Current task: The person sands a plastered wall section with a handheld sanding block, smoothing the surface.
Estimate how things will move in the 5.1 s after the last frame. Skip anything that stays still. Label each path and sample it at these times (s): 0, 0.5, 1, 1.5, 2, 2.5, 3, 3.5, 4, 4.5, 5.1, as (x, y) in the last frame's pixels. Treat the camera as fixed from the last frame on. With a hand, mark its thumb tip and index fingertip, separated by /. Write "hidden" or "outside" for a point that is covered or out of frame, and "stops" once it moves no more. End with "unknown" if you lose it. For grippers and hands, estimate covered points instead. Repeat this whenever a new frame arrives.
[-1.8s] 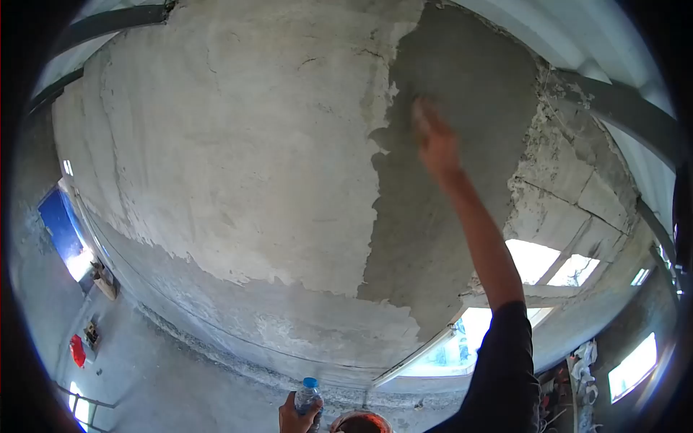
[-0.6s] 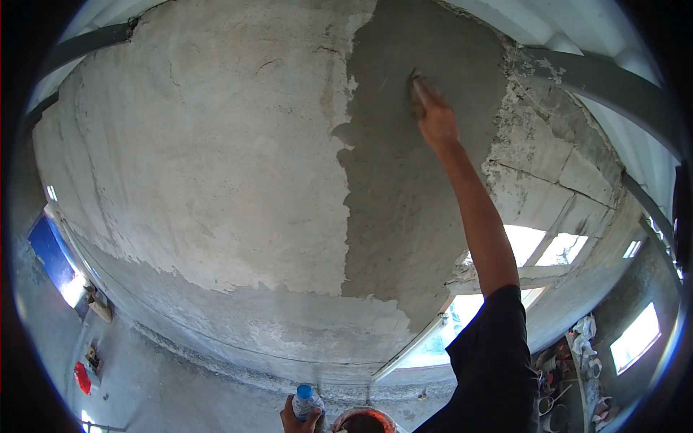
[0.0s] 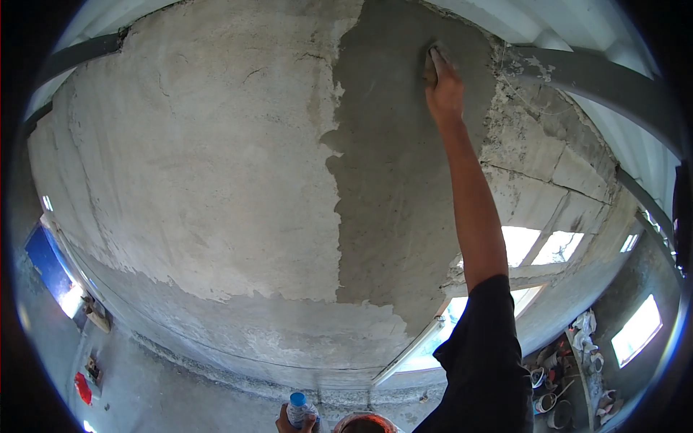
brown sanding sponge block: (435, 65) (388, 141) (419, 283) (401, 401) (377, 397) (402, 384) (445, 377) (457, 84) (400, 150) (411, 93) (417, 76)
clear plastic water bottle with blue cap: (301, 416) (304, 415) (311, 419) (332, 416) (339, 417) (356, 418) (358, 415) (328, 406) (317, 405) stops
left hand: (314, 418)/(293, 403) (317, 416)/(294, 399) (322, 417)/(308, 410) (346, 411)/(328, 401) (370, 413)/(343, 404) (386, 416)/(364, 404) (380, 414)/(360, 401) (343, 405)/(323, 395) (331, 408)/(308, 390) stops
right hand: (422, 81)/(425, 53) (388, 159)/(383, 133) (428, 284)/(426, 282) (402, 394)/(401, 393) (377, 392)/(374, 389) (405, 383)/(405, 379) (447, 372)/(449, 367) (454, 88)/(460, 65) (403, 155)/(394, 131) (407, 105)/(404, 79) (409, 88)/(407, 61)

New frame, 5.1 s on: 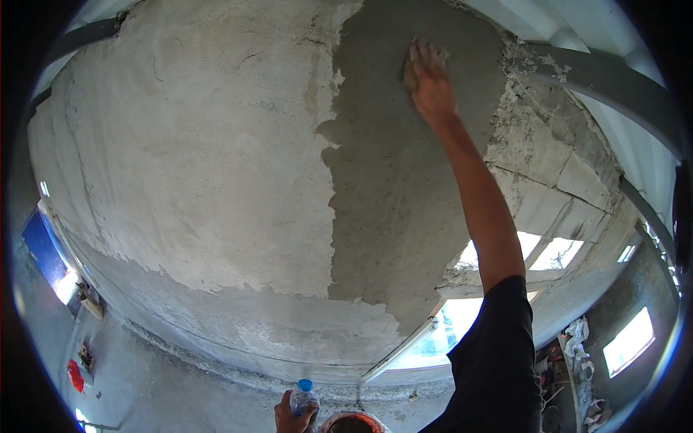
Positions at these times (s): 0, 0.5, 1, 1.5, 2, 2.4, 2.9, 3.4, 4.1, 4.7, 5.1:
brown sanding sponge block: (423, 67) (422, 66) (392, 104) (366, 142) (387, 18) (377, 77) (379, 115) (435, 64) (389, 121) (443, 99) (478, 87)
left hand: (317, 410)/(294, 391) (314, 414)/(306, 400) (309, 409)/(290, 392) (310, 413)/(292, 396) (311, 413)/(288, 393) (307, 412)/(282, 393) (310, 412)/(288, 396) (311, 413)/(303, 400) (321, 417)/(299, 398) stops
right hand: (414, 79)/(413, 50) (408, 80)/(411, 47) (388, 119)/(383, 85) (369, 145)/(355, 122) (389, 32)/(377, 2) (377, 90)/(367, 58) (388, 118)/(362, 101) (435, 82)/(427, 52) (387, 129)/(379, 104) (442, 113)/(435, 83) (468, 103)/(476, 74)

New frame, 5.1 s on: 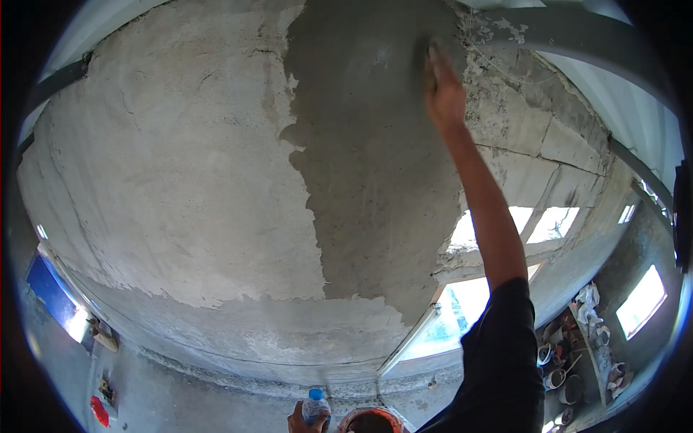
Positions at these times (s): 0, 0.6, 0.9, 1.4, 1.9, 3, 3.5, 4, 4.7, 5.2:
brown sanding sponge block: (434, 65) (434, 72) (408, 126) (445, 79) (440, 44) (384, 58) (351, 188) (395, 67) (351, 145) (383, 379)
left hand: (329, 418)/(303, 400) (337, 417)/(311, 399) (337, 418)/(311, 401) (335, 420)/(311, 401) (341, 421)/(317, 402) (330, 420)/(306, 400) (332, 420)/(312, 402) (334, 422)/(313, 403) (329, 425)/(318, 410) (339, 411)/(321, 402)
right hand: (427, 84)/(429, 52) (429, 92)/(426, 62) (412, 135)/(401, 115) (446, 96)/(442, 70) (440, 59)/(434, 31) (390, 73)/(380, 47) (362, 190)/(344, 176) (396, 82)/(388, 54) (355, 166)/(342, 147) (387, 376)/(385, 372)

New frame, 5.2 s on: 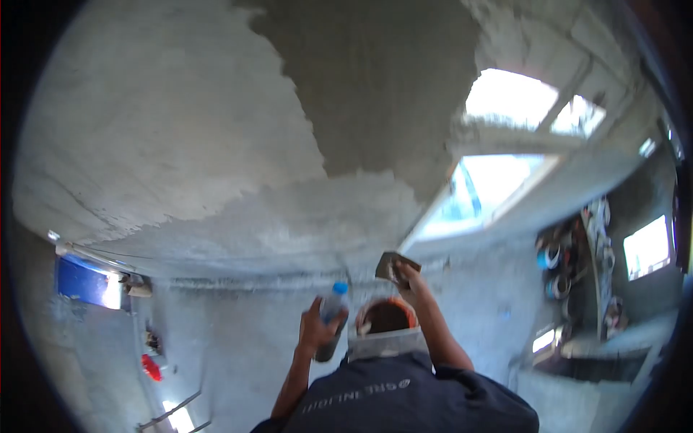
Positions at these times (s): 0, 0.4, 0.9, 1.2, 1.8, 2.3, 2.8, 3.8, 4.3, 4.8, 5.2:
brown sanding sponge block: (395, 268) (400, 287) (439, 271) (449, 285) (395, 283) (391, 282) (402, 256) (327, 9) (314, 26) (321, 35) outside
clear plastic water bottle with blue cap: (330, 319) (356, 322) (373, 310) (375, 316) (365, 326) (360, 323) (363, 321) (326, 329) stops
left hand: (347, 312)/(329, 301) (386, 317)/(359, 304) (395, 311)/(375, 293) (393, 316)/(373, 300) (388, 315)/(362, 306) (385, 311)/(358, 304) (384, 311)/(357, 298) (340, 317)/(323, 312) (339, 316)/(323, 314) (338, 315)/(323, 314) (340, 321)/(324, 312)
right hand: (399, 264)/(397, 260) (402, 282)/(398, 279) (437, 270)/(439, 264) (442, 287)/(447, 284) (392, 280)/(390, 278) (391, 275)/(388, 273) (403, 251)/(401, 245) (323, 14)/outside (310, 32)/(294, 11) (321, 34)/(305, 11) (332, 1)/outside

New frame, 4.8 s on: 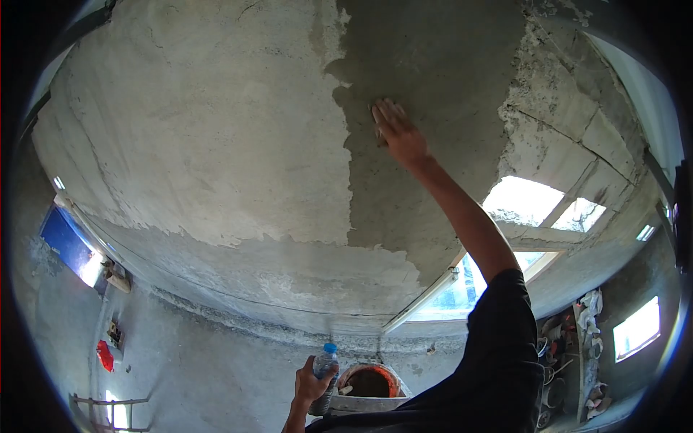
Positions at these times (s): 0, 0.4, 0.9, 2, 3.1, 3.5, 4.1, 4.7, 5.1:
brown sanding sponge block: (388, 121) (409, 80) (397, 85) (377, 97) (424, 72) (370, 113) (456, 79) (445, 76) (444, 75)
right hand: (386, 120)/(382, 96) (403, 94)/(401, 66) (395, 99)/(393, 72) (374, 106)/(366, 77) (413, 87)/(417, 59) (364, 121)/(360, 95) (445, 86)/(454, 63) (429, 87)/(438, 60) (432, 86)/(438, 58)

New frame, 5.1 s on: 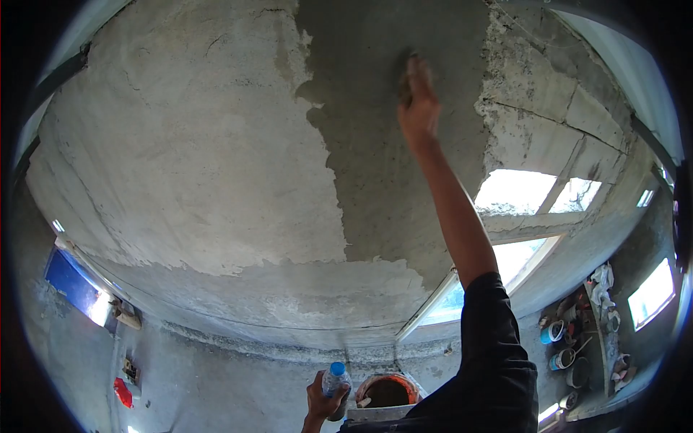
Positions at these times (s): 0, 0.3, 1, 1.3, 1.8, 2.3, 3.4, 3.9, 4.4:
brown sanding sponge block: (413, 80) (375, 128) (391, 76) (347, 96) (374, 67) (369, 75) (371, 76) (375, 73) (354, 99)
right hand: (403, 94)/(404, 65) (381, 132)/(373, 107) (375, 93)/(374, 64) (344, 109)/(332, 86) (366, 78)/(361, 56) (365, 79)/(362, 56) (366, 79)/(365, 57) (370, 78)/(366, 54) (350, 113)/(337, 83)

